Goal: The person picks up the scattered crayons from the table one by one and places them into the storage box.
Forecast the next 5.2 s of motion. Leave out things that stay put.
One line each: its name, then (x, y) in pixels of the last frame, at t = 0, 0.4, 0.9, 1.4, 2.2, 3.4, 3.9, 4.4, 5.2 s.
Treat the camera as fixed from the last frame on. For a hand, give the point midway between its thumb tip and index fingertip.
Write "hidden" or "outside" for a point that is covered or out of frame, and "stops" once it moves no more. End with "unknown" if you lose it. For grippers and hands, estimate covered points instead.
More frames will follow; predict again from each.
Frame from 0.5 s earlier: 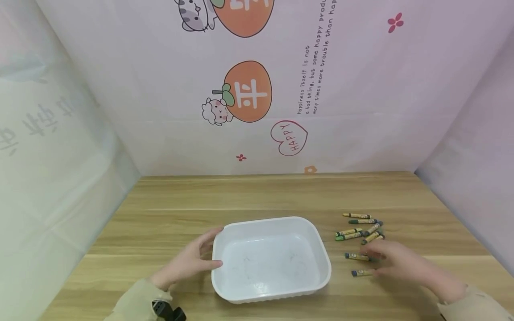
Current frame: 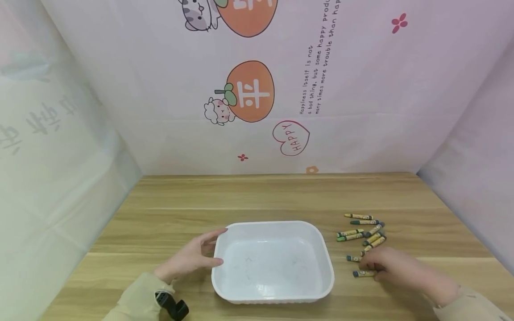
blue crayon: (367, 274) (363, 269) (320, 236) (251, 254) (248, 261) stops
right hand: (370, 275) (367, 272) (322, 238) (255, 256) (252, 262) (322, 235) (358, 250) (360, 257) (357, 254)

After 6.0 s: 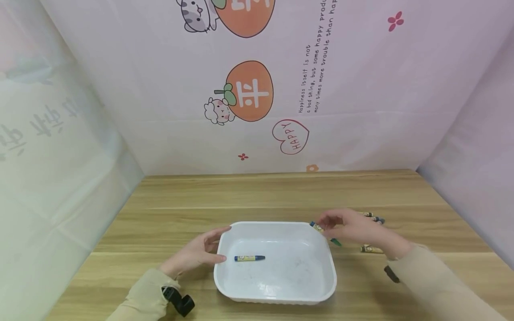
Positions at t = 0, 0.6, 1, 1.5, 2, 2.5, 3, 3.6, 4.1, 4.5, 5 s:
dark green crayon: (325, 234) (261, 242) (248, 250) stops
right hand: (323, 230) (259, 242) (250, 250) (250, 253) (248, 249) (250, 237) (275, 234) (321, 242) (359, 241) (377, 247) (376, 252)

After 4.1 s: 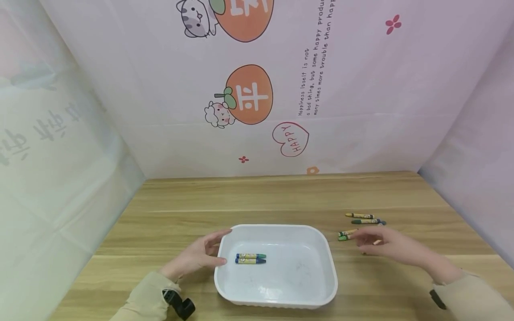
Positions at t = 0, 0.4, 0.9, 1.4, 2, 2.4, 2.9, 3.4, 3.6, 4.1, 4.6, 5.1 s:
yellow crayon: (378, 252) (378, 252) (376, 251) (376, 253) (366, 244) (337, 235) (290, 225) (255, 243) (251, 253) (253, 263) stops
right hand: (360, 243) (379, 250) (378, 254) (378, 255) (364, 242) (338, 234) (292, 225) (256, 244) (252, 255) (254, 265) (252, 265) (252, 256)

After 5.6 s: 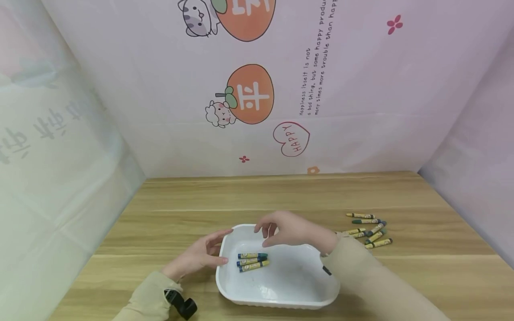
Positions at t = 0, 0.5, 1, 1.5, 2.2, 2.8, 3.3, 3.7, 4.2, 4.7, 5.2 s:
pale yellow crayon: (378, 243) (378, 243) (378, 243) (378, 243) (379, 243) (375, 247) (359, 234) (317, 221) (257, 233) (250, 261) (253, 269)
right hand: (264, 241) (305, 233) (342, 237) (370, 238) (378, 247) (378, 249) (362, 235) (319, 222) (260, 236) (255, 262) (256, 271)

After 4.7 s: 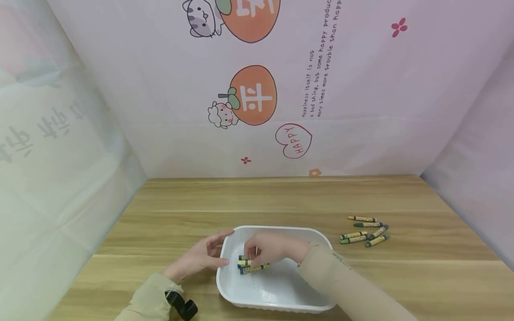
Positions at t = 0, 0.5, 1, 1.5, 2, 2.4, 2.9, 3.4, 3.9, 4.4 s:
pale yellow crayon: (251, 263) (254, 271) (256, 275) stops
right hand: (256, 264) (257, 273) (256, 272) (259, 257) (286, 243) (314, 242) (349, 244) (376, 244) (377, 244) (378, 250)

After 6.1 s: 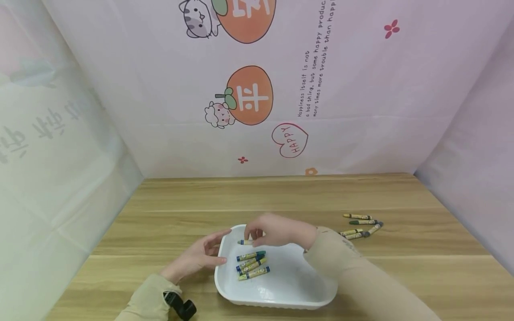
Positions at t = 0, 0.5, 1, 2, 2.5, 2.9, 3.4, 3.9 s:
gray-green crayon: (252, 243) (253, 273) (256, 278) stops
right hand: (254, 245) (255, 274) (258, 278) (282, 244) (322, 241) (349, 233) (371, 233) (374, 235)

